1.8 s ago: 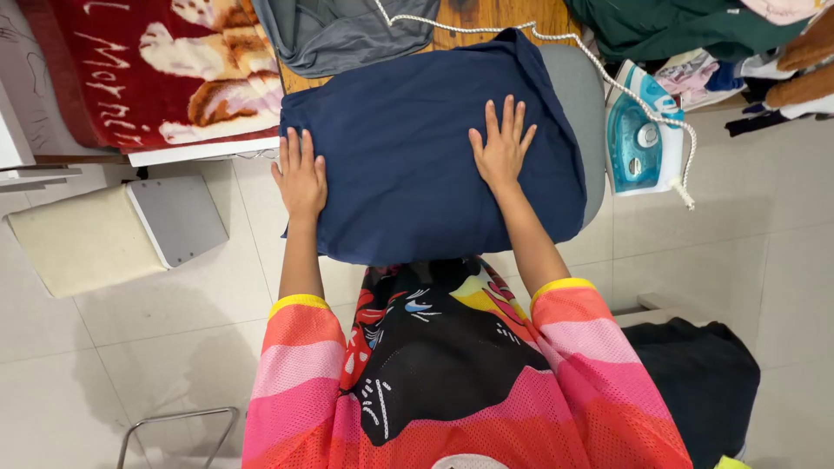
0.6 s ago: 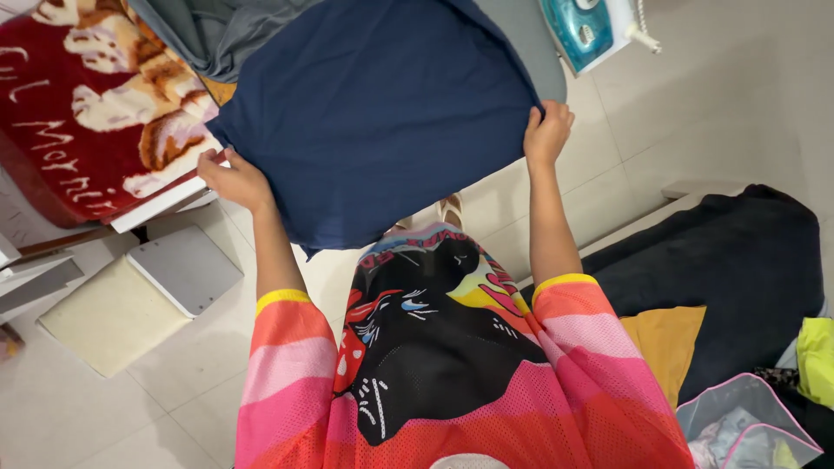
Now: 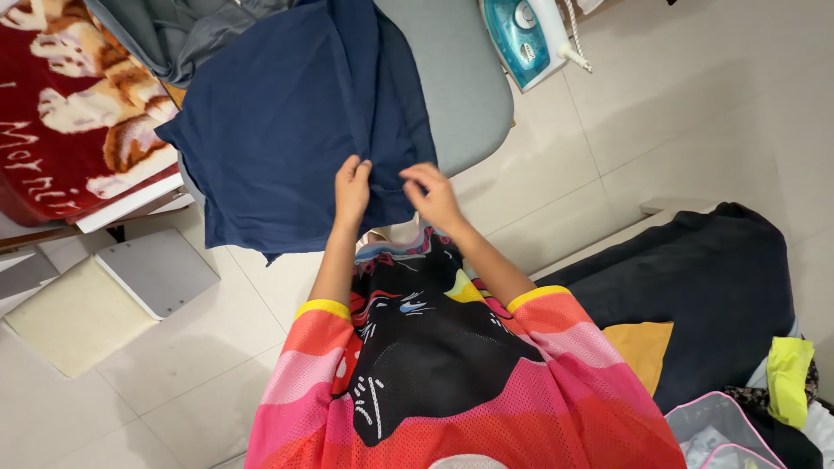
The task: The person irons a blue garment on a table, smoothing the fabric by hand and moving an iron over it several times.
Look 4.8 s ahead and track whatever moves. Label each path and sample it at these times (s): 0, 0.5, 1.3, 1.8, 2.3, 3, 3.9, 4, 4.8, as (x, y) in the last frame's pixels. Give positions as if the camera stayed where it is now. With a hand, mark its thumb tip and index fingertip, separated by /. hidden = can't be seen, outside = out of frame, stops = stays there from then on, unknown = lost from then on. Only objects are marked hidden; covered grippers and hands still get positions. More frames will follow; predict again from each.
navy blue T-shirt: (300, 130) (313, 134) (327, 131) (328, 129) (345, 129) (339, 130) (282, 149) (276, 149) (247, 130)
left hand: (369, 160)/(365, 174) (402, 168)/(401, 164) (440, 159)/(434, 154) (468, 162)/(448, 164) (488, 146)/(467, 154) (383, 112)/(374, 86) (270, 24)/(276, 16) (269, 15)/(276, 12) outside
right hand: (408, 183)/(405, 174) (442, 178)/(453, 186) (463, 168)/(468, 174) (468, 166)/(471, 167) (482, 167)/(494, 140) (450, 131)/(456, 108) (389, 99)/(401, 76) (381, 113)/(396, 89) (385, 158)/(388, 159)

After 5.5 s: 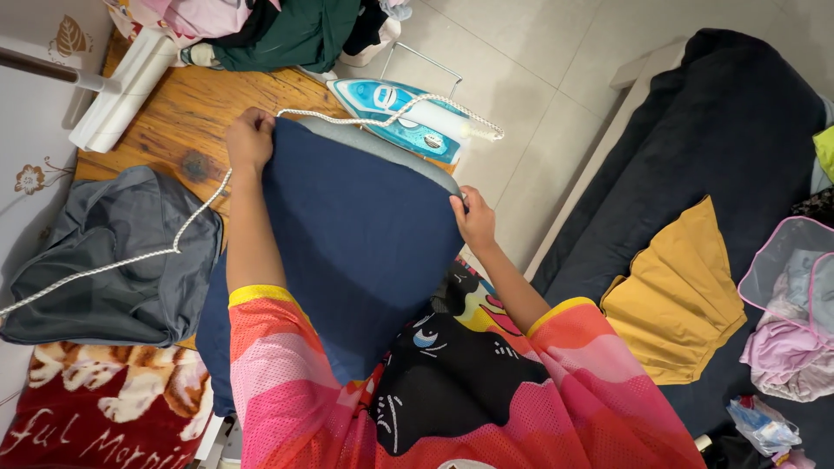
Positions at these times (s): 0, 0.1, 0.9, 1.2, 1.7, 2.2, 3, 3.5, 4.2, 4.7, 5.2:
navy blue T-shirt: (349, 237) (347, 233) (341, 234) (347, 230) (372, 206) (396, 178) (423, 162) (422, 163) (419, 164) (412, 170) (409, 170)
left hand: (269, 118)/(268, 118) (263, 110)/(261, 110) (265, 107)/(254, 100) (267, 127)/(249, 115) (361, 238)/(347, 233) (384, 319)/(373, 318) (388, 269)/(383, 268) (389, 267)/(385, 270) (373, 270)/(369, 273) (362, 278)/(359, 279) (362, 278)/(350, 281)
right hand: (452, 197)/(463, 188) (448, 201)/(458, 194) (452, 187)/(461, 186) (458, 181)/(465, 170) (449, 182)/(443, 174) (439, 210)/(426, 204) (416, 250)/(395, 232) (417, 249)/(393, 232) (415, 252)/(391, 234) (409, 251)/(386, 228) (408, 250)/(385, 229)

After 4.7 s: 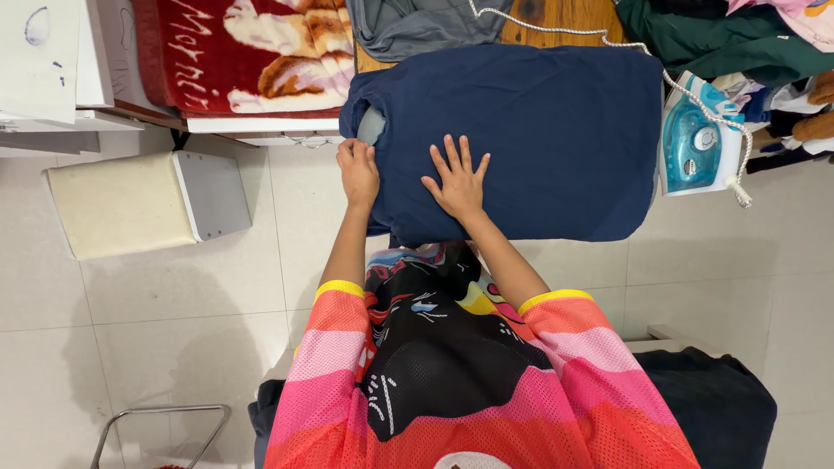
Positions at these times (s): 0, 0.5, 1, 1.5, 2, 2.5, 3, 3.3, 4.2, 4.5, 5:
navy blue T-shirt: (502, 143) (504, 140) (506, 140) (504, 139) (500, 143) (508, 142) (512, 144) (516, 146) (538, 126) (561, 118) (563, 119)
teal and white corded iron: (700, 138) (700, 138) (700, 138) (700, 138) (700, 138) (700, 138) (700, 138) (700, 138) (700, 138) outside (824, 97)
left hand: (372, 148)/(367, 146) (380, 147)/(371, 136) (385, 137)/(377, 131) (369, 137)/(366, 136) (369, 162)/(348, 146) (368, 207)/(370, 199) (372, 204)/(369, 200) (370, 202)/(359, 202) (607, 145)/(598, 117) (666, 149)/(660, 117) (673, 145)/(668, 113)
right hand: (423, 179)/(433, 146) (423, 178)/(432, 146) (424, 176)/(432, 146) (421, 176)/(430, 143) (422, 183)/(433, 149) (418, 223)/(423, 182) (423, 228)/(429, 182) (426, 227)/(432, 183) (810, 120)/(831, 104) (778, 114)/(795, 100) (772, 85)/(787, 72)

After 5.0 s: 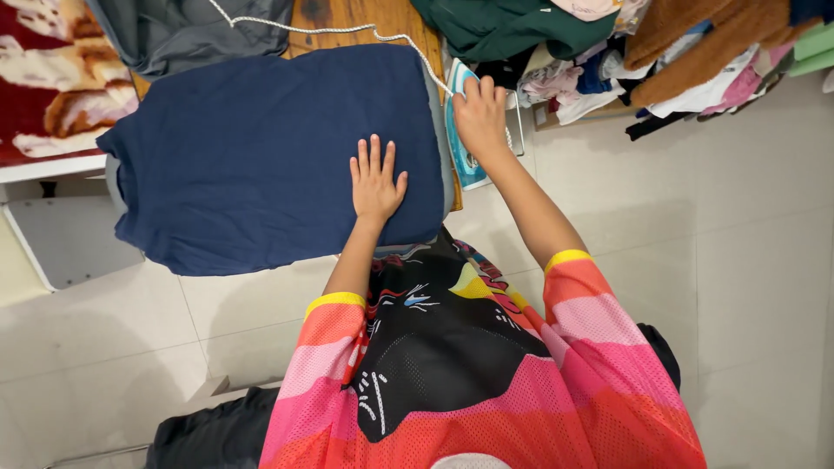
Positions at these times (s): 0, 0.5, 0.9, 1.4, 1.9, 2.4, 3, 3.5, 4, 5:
navy blue T-shirt: (276, 159) (277, 160) (278, 160) (278, 161) (271, 165) (254, 163) (226, 167) (202, 172) (205, 178) (210, 176)
teal and white corded iron: (470, 128) (470, 128) (470, 128) (474, 124) (474, 123) (446, 111) (337, 118) (244, 168) (246, 181) (279, 187)
right hand: (456, 113)/(460, 102) (520, 75)/(526, 70) (507, 92)/(512, 88) (479, 130)/(502, 123) (489, 121)/(493, 114) (469, 103)/(474, 91) (379, 124)/(380, 100) (271, 160)/(277, 135) (268, 174)/(293, 151) (303, 180)/(332, 159)

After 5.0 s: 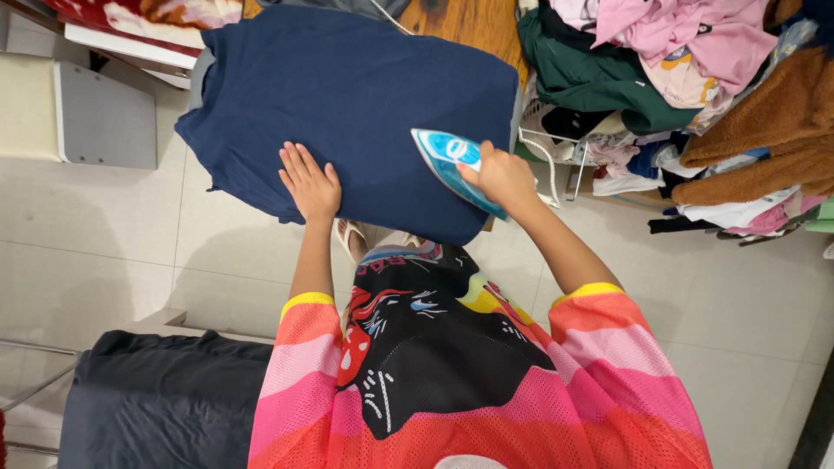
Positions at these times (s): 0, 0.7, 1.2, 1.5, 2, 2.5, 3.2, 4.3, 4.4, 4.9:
navy blue T-shirt: (352, 124) (354, 122) (354, 121) (354, 120) (363, 120) (361, 113) (357, 119) (356, 111) (359, 111) (353, 104)
teal and white corded iron: (460, 167) (488, 154) (479, 156) (423, 140) (476, 173) (478, 183) (436, 137) (427, 133) (428, 128) (432, 117)
right hand: (460, 166)/(489, 158) (489, 148)/(519, 147) (473, 158)/(499, 144) (410, 141)/(432, 124) (470, 181)/(493, 165) (470, 198)/(495, 181) (428, 132)/(439, 112) (418, 123)/(433, 103) (419, 117)/(433, 97) (422, 106)/(431, 86)

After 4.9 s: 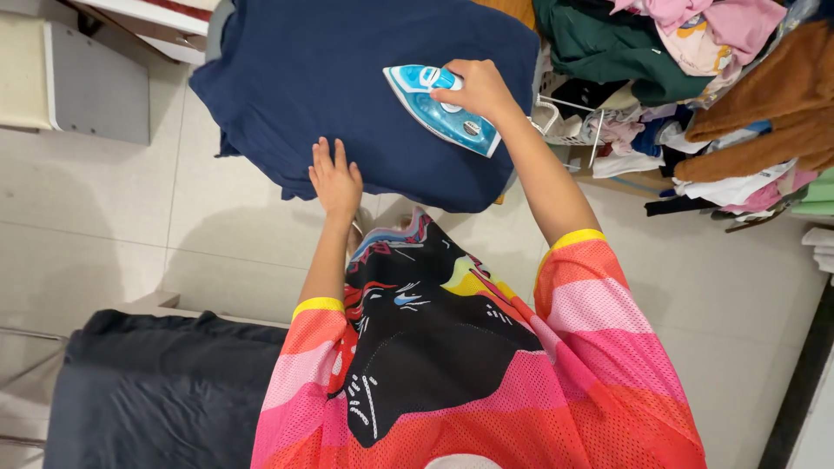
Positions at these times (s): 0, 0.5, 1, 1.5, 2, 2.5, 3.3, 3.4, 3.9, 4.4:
navy blue T-shirt: (358, 91) (348, 83) (333, 86) (305, 83) (289, 81) (324, 79) (335, 102) (336, 101) (331, 93) (340, 87)
teal and white corded iron: (443, 107) (481, 116) (424, 108) (432, 137) (374, 126) (316, 91) (263, 69) (260, 68) (239, 57) (249, 55)
left hand: (353, 165)/(338, 141) (355, 162)/(335, 143) (351, 175)/(337, 154) (316, 173)/(313, 164) (241, 169)/(235, 162) (212, 161)/(206, 154) (186, 84)/(181, 77) (192, 84)/(188, 80) (194, 88)/(191, 88) (192, 97)/(186, 95)
right hand: (434, 95)/(443, 74) (474, 110)/(483, 84) (407, 103)/(417, 74) (425, 138)/(447, 118) (366, 125)/(395, 111) (300, 86)/(329, 69) (246, 65)/(278, 50) (243, 62)/(275, 49) (217, 50)/(251, 38) (227, 50)/(261, 36)

